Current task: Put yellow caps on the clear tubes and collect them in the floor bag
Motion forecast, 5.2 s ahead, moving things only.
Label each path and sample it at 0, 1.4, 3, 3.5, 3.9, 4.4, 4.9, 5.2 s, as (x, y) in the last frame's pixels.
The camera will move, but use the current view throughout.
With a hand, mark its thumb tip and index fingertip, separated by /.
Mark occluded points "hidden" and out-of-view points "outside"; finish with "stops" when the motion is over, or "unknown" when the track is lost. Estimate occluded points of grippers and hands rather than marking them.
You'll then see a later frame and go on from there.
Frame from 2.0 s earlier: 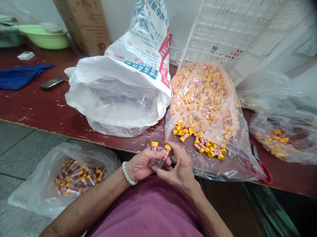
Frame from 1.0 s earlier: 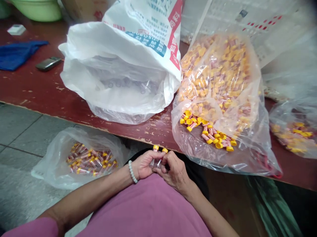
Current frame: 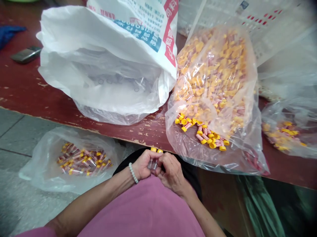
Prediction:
clear tube with yellow cap: (153, 157) (138, 163) (144, 152) hidden hidden hidden hidden hidden
clear tube with yellow cap: (158, 157) (145, 158) (149, 153) hidden hidden hidden hidden hidden
clear tube with yellow cap: hidden hidden hidden hidden hidden hidden (133, 105) (150, 140)
left hand: (164, 154)/(159, 158) (146, 147)/(150, 158) (155, 148)/(153, 152) unknown
right hand: (157, 168)/(160, 169) (144, 174)/(149, 166) (145, 169)/(153, 156) (191, 134)/(184, 129) (182, 129)/(184, 128) (191, 130)/(193, 127) unknown

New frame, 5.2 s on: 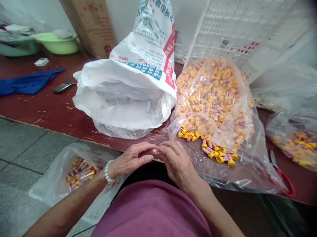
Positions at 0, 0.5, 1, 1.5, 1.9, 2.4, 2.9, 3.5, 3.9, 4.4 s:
clear tube with yellow cap: (155, 151) (155, 152) (147, 146) (145, 142) (141, 125) (149, 110) (136, 123) (149, 148) (154, 161) (157, 162)
clear tube with yellow cap: hidden hidden hidden hidden hidden hidden (146, 121) (168, 152) (170, 157) (173, 160)
left hand: (154, 158)/(160, 150) (158, 158)/(163, 154) (147, 139)/(154, 144) (148, 136)/(149, 141) (143, 119)/(148, 123) (146, 107)/(150, 109) (149, 127)/(150, 119) (162, 146)/(161, 146) (171, 162)/(171, 168) (174, 167)/(173, 170)
right hand: (163, 154)/(155, 147) (170, 160)/(161, 158) (198, 143)/(202, 135) (195, 145)/(198, 136) (198, 148)/(202, 142) (197, 148)/(199, 143) (202, 153)/(203, 149) (172, 155)/(175, 151) (158, 176)/(172, 145) (160, 176)/(173, 149)

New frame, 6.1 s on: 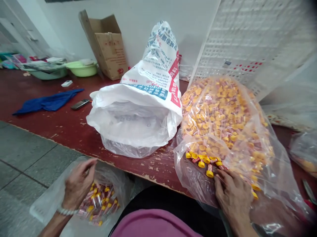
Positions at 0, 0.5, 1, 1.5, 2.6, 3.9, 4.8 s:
clear tube with yellow cap: hidden hidden (171, 182) (185, 223) (147, 127) (175, 200) hidden
right hand: (219, 175)/(220, 171) (228, 183)/(230, 177) (174, 180)/(172, 167) (180, 174)/(182, 165) (203, 166)/(200, 161) (195, 176)/(193, 166) (212, 180)/(215, 176)

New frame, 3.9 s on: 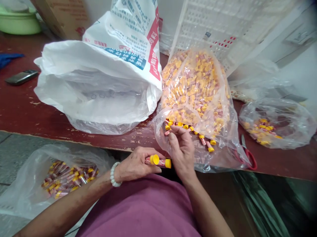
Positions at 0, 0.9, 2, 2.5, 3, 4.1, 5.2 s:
yellow cap with red-patterned stem: hidden hidden hidden (184, 138) (150, 141) (156, 151) (156, 155)
clear plastic tube: hidden hidden hidden (115, 98) (143, 146) hidden hidden
left hand: (161, 170)/(164, 163) (74, 176)/(75, 170) (128, 91)/(127, 88) (122, 102)/(117, 91) (155, 151)/(152, 145) (169, 162)/(166, 162) (166, 161)/(153, 151)
right hand: (170, 137)/(170, 131) (184, 142)/(187, 139) (179, 144)/(183, 139) (185, 143)/(186, 140) (155, 142)/(152, 142) (179, 130)/(172, 126) (179, 141)/(184, 136)

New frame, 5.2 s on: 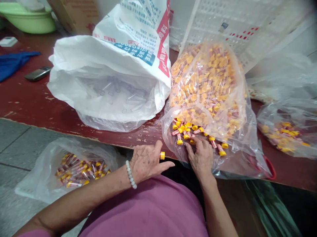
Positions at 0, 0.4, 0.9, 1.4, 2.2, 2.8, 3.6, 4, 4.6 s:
yellow cap with red-patterned stem: (162, 155) (162, 164) (158, 168) (160, 161) (156, 159) (159, 160) (151, 159) stops
clear plastic tube: hidden hidden hidden (154, 165) (155, 162) (158, 167) (151, 164) (151, 162) (149, 170)
left hand: (173, 163)/(159, 151) (169, 160)/(162, 156) (164, 162)/(164, 155) (163, 167)/(164, 167) (162, 161)/(157, 166) (164, 155)/(158, 170) (157, 166)/(156, 164) (159, 162)/(157, 161) (160, 159)/(152, 169)
right hand: (187, 143)/(192, 137) (186, 143)/(192, 138) (188, 141)/(193, 137) (161, 172)/(166, 161) (151, 170)/(150, 163) (154, 169)/(154, 162) (146, 170)/(150, 161) (146, 170)/(150, 160) (146, 177)/(150, 162)

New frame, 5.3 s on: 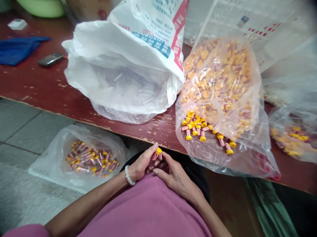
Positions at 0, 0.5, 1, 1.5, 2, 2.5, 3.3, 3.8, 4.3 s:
yellow cap with red-patterned stem: (158, 153) (97, 150) hidden hidden hidden hidden hidden hidden hidden
clear plastic tube: (154, 159) (95, 156) hidden hidden hidden hidden hidden hidden hidden
clear tube with yellow cap: hidden hidden hidden hidden hidden (167, 135) (167, 143) (135, 100) (148, 119)
left hand: (158, 143)/(162, 159) (95, 143)/(102, 152) (79, 147)/(77, 151) (129, 131)/(132, 129) (149, 102)/(150, 101) (164, 141)/(166, 138) (173, 147)/(171, 149) (131, 99)/(138, 99) (158, 123)/(162, 117)
right hand: (155, 169)/(154, 157) (192, 148)/(199, 137) (189, 134)/(191, 128) (182, 135)/(181, 130) (185, 135)/(189, 132) (175, 136)/(174, 135) (209, 126)/(205, 124) (198, 134)/(198, 131) (186, 130)/(183, 124)

